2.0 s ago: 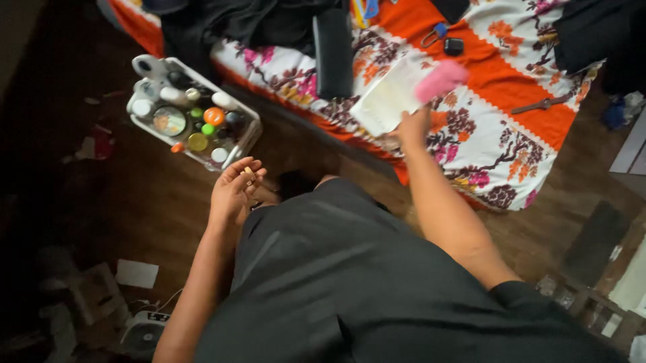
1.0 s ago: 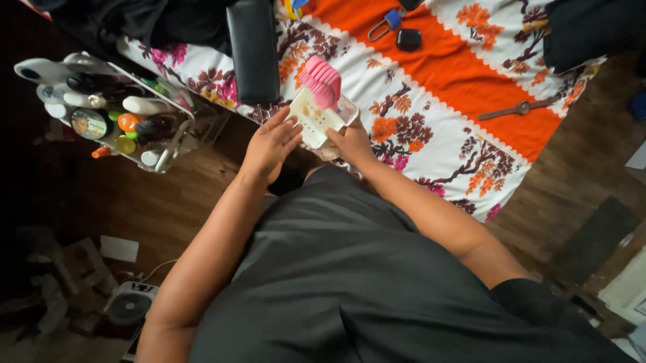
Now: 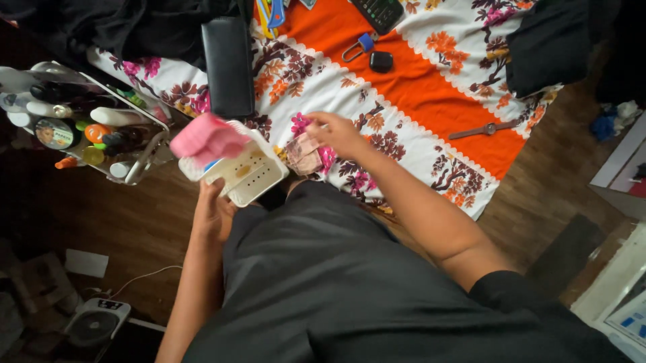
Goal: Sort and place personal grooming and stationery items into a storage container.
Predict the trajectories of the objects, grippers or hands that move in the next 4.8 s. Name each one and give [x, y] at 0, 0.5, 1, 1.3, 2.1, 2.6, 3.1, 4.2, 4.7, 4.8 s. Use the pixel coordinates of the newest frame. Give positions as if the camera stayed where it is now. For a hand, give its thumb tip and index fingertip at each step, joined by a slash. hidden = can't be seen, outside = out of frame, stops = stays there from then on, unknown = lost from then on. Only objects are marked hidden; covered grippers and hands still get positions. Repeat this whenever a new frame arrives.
white perforated plastic caddy: [240, 169] [231, 161] [225, 166] [232, 170] [259, 136] [268, 133] [238, 178] [204, 151] [175, 164] [173, 161]
pink detangling hairbrush: [207, 138] [170, 158] [164, 164] [174, 167] [223, 115] [263, 106] [208, 150] [230, 93] [159, 102] [134, 103]
small ID card: hidden outside [296, 16] [284, 38] outside [303, 131] [271, 171] [189, 148] [175, 152] [173, 148]
small tan object: [242, 170] [231, 164] [223, 170] [228, 172] hidden hidden hidden hidden hidden hidden
left hand: [219, 181]/[219, 162] [207, 178]/[206, 160] [201, 182]/[202, 166] [208, 187]/[209, 172] [231, 146]/[232, 130] [244, 137]/[235, 102] [216, 194]/[214, 173] [189, 163]/[167, 136] [153, 180]/[146, 160] [150, 181]/[149, 160]
right hand: [307, 129]/[304, 116] [350, 84]/[354, 74] [302, 26]/outside [286, 41]/[294, 25] [316, 4]/outside [303, 143]/[306, 133] [282, 176]/[273, 169] [214, 155]/[207, 137] [276, 113]/[273, 102] [283, 98]/[281, 88]

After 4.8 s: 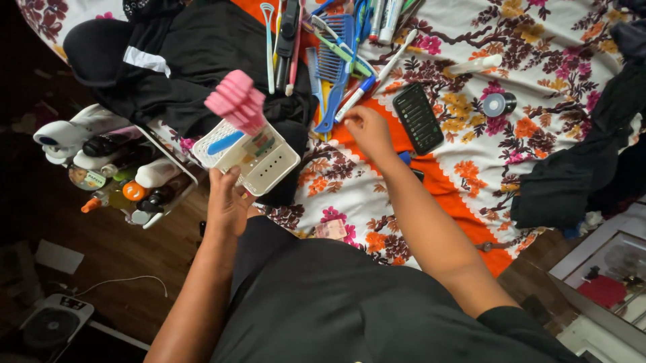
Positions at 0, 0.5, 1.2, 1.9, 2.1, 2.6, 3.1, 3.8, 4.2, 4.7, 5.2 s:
white perforated plastic caddy: [252, 157] [260, 159] [312, 187] [305, 186] [307, 184] [270, 167] [253, 156] [268, 178] [272, 194] [309, 194] [302, 190]
pink detangling hairbrush: [236, 101] [250, 106] [371, 168] [370, 166] [367, 170] [284, 107] [249, 87] [276, 103] [275, 124] [339, 117] [328, 125]
small ID card: [256, 146] [261, 149] hidden hidden hidden [268, 154] [250, 144] [266, 162] [267, 181] [307, 183] [300, 178]
large blue wide-tooth comb: [334, 61] [330, 73] [506, 86] [419, 123] [340, 159] [217, 104] [186, 91] [218, 105] [217, 131] [291, 122] [286, 126]
light blue tail comb: [313, 71] [313, 71] [313, 71] [313, 71] [313, 71] [313, 71] [313, 71] [318, 92] [341, 88] [366, 210] [298, 158]
left hand: [234, 171]/[227, 152] [241, 174]/[233, 155] [303, 195]/[286, 160] [299, 191]/[276, 157] [301, 189]/[281, 154] [248, 170]/[242, 147] [230, 162]/[223, 146] [246, 180]/[238, 158] [252, 201]/[243, 176] [295, 199]/[281, 172] [290, 195]/[272, 170]
right hand: [345, 124]/[345, 115] [328, 103]/[363, 68] [417, 124]/[433, 104] [408, 143]/[424, 107] [370, 154]/[356, 133] [374, 93]/[370, 87] [327, 108]/[336, 94] [322, 119]/[333, 101] [342, 104]/[345, 94] [338, 185]/[338, 164] [334, 177]/[341, 148]

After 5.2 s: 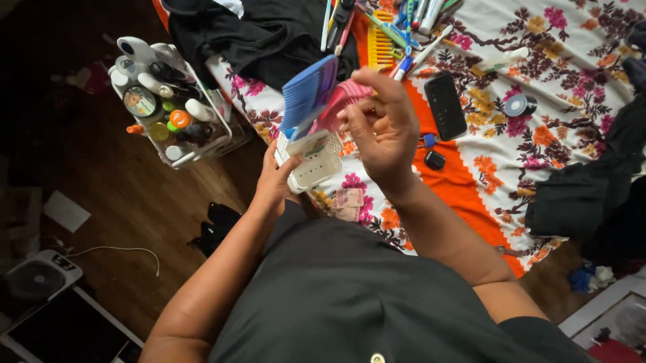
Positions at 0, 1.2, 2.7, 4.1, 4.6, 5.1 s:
white perforated plastic caddy: [311, 159] [292, 132] [316, 147] [315, 140] [315, 146] [314, 146]
pink detangling hairbrush: [345, 101] [318, 64] [362, 88] [340, 80] [348, 78] [352, 76]
small ID card: [311, 147] [294, 117] [320, 137] [317, 128] stops
large blue wide-tooth comb: [308, 93] [269, 51] [316, 85] [290, 74] [300, 76] [318, 90]
light blue tail comb: [315, 116] [280, 58] hidden hidden hidden hidden
yellow wide-tooth comb: [381, 43] [368, 81] [334, 103] [305, 106] [317, 106] [341, 113]
red and white toothbrush: [431, 47] [431, 47] [431, 47] [430, 98] [479, 74] [327, 84]
left hand: [300, 158]/[285, 138] [274, 127]/[262, 113] [304, 146]/[290, 125] [298, 135]/[291, 123] [304, 142]/[290, 126] [307, 146]/[282, 127]
right hand: [351, 108]/[363, 74] [370, 106]/[372, 95] [361, 101]/[357, 83] [416, 102]/[423, 93] [467, 84]/[462, 59] [335, 90]/[327, 56]

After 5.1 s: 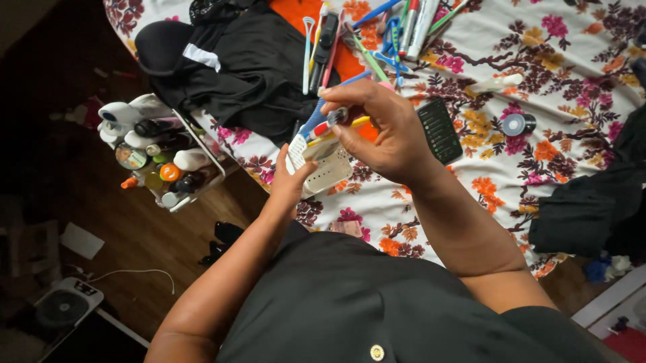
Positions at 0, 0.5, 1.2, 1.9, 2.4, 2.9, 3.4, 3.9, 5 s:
white perforated plastic caddy: [321, 163] [318, 163] [316, 166] [323, 168] [324, 164] [325, 164] [322, 160] [307, 147] [306, 143]
pink detangling hairbrush: [353, 93] [357, 92] [331, 108] [376, 122] [383, 106] [383, 96] [353, 108] [311, 87] [306, 84]
small ID card: [321, 150] [319, 150] [318, 154] hidden hidden hidden hidden [305, 134] [304, 130]
large blue wide-tooth comb: [321, 109] [312, 97] [281, 113] [327, 123] [340, 109] [346, 107] [304, 113] [261, 98] [256, 94]
yellow wide-tooth comb: [345, 128] [329, 124] [304, 139] [341, 156] [348, 136] [345, 139] [328, 142] [287, 121] [281, 119]
red and white toothbrush: [328, 123] [308, 126] [318, 132] [328, 137] [344, 122] hidden hidden hidden hidden
blue and white toothbrush: [389, 61] [381, 64] [372, 67] [383, 75] [502, 81] [336, 126] [309, 136] hidden hidden
pink toothbrush: [332, 52] [332, 52] [332, 52] [332, 52] [332, 52] [332, 52] [332, 52] [332, 52] [360, 53]
left hand: [314, 165]/[288, 146] [310, 164]/[296, 141] [300, 167]/[288, 150] [311, 171]/[289, 140] [315, 168]/[293, 143] [318, 165]/[293, 142] [305, 165]/[286, 142] [290, 151]/[277, 137] [288, 148]/[277, 135]
right hand: [337, 127]/[326, 98] [351, 114]/[363, 62] [382, 71]/[377, 61] [382, 97]/[386, 88] [465, 83]/[474, 71] [364, 128]/[372, 104] [468, 49]/[471, 43] [383, 70]/[384, 60] [354, 63]/[357, 54]

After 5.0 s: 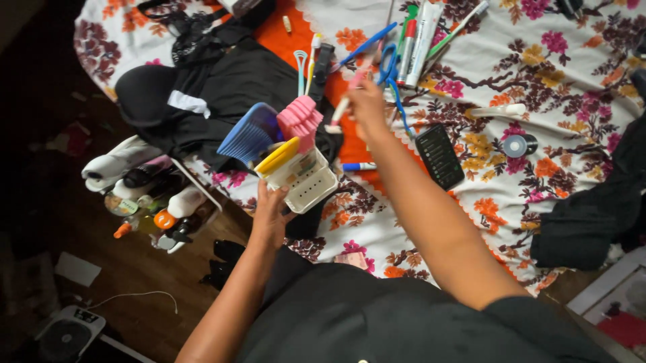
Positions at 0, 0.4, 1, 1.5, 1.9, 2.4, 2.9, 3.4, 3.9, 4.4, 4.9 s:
white perforated plastic caddy: [303, 179] [308, 184] [309, 201] [302, 207] [296, 207] [298, 182] [300, 180] [295, 178] [305, 186] stops
pink detangling hairbrush: [300, 120] [328, 124] [328, 132] [327, 138] [327, 142] [296, 120] [308, 114] [294, 101] [308, 116] [296, 119] [304, 113]
large blue wide-tooth comb: [249, 134] [279, 135] [296, 151] [289, 166] [281, 158] [239, 133] [251, 129] [240, 115] [253, 127] [241, 128] [248, 126]
yellow wide-tooth comb: [277, 157] [307, 159] [313, 183] [308, 196] [296, 189] [267, 160] [282, 152] [270, 140] [280, 153] [268, 155] [277, 151]
blue and white toothbrush: hidden [284, 165] [290, 181] hidden hidden hidden hidden hidden hidden hidden hidden
pink toothbrush: [353, 86] [487, 106] [306, 197] [315, 189] hidden hidden hidden hidden hidden hidden hidden
white marker with blue cap: [358, 166] [358, 166] [358, 166] [358, 166] [358, 166] [358, 166] [371, 145] [340, 139] [325, 164] [307, 166] [310, 163]
left hand: [285, 188]/[273, 171] [295, 194]/[271, 167] [297, 209]/[271, 178] [291, 211]/[273, 179] [292, 203]/[274, 178] [281, 194]/[269, 172] [282, 191]/[267, 165] [276, 186]/[265, 165] [287, 192]/[272, 167] stops
right hand: [347, 93]/[350, 83] [433, 123]/[442, 107] [312, 198]/[309, 191] [336, 196]/[320, 191] [313, 217]/[315, 186] [393, 117]/[391, 104] [368, 151]/[367, 143] [372, 161]/[365, 131] [342, 165]/[344, 133] [382, 107]/[385, 100] [378, 114]/[386, 108]

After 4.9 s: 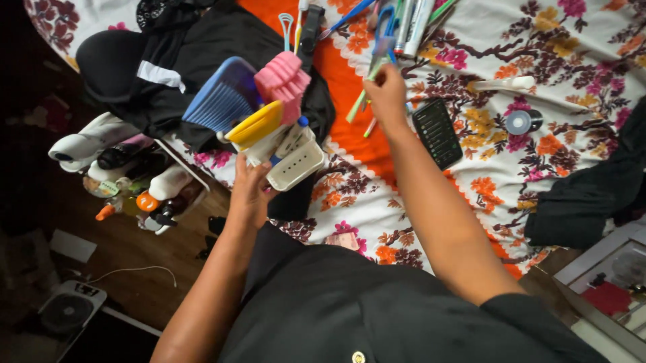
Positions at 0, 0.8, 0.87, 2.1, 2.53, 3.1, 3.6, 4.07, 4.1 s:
white perforated plastic caddy: [288, 159] [284, 164] [283, 166] [289, 164] [290, 165] [270, 162] [275, 159] [271, 139] [270, 138]
pink detangling hairbrush: [283, 82] [295, 84] [296, 84] [291, 89] [293, 90] [239, 87] [245, 87] [328, 149] [330, 155]
large blue wide-tooth comb: [222, 97] [236, 100] [237, 100] [226, 102] [228, 103] [173, 108] [180, 106] [273, 166] [275, 170]
yellow wide-tooth comb: [255, 124] [270, 127] [272, 126] [259, 133] [262, 133] [213, 135] [218, 134] [299, 196] [301, 202]
white marker with blue cap: [292, 137] [293, 143] [293, 144] [294, 150] [301, 151] [278, 145] [282, 143] hidden hidden
light green toothbrush: [363, 93] [281, 247] [270, 240] [281, 219] [299, 158] [281, 146] [286, 143] hidden hidden
left hand: [266, 166]/[254, 144] [268, 173]/[245, 145] [269, 173]/[245, 145] [268, 173]/[256, 144] [271, 173]/[257, 145] [246, 174]/[236, 147] [251, 173]/[240, 147] [268, 183]/[241, 140] [270, 183]/[242, 140]
right hand: [366, 82]/[374, 75] [320, 151]/[315, 140] [309, 161]/[303, 148] [320, 146]/[316, 131] [367, 103]/[367, 94] [393, 100]/[400, 94] [383, 100]/[389, 90] [371, 66]/[389, 46] [372, 65]/[390, 46]

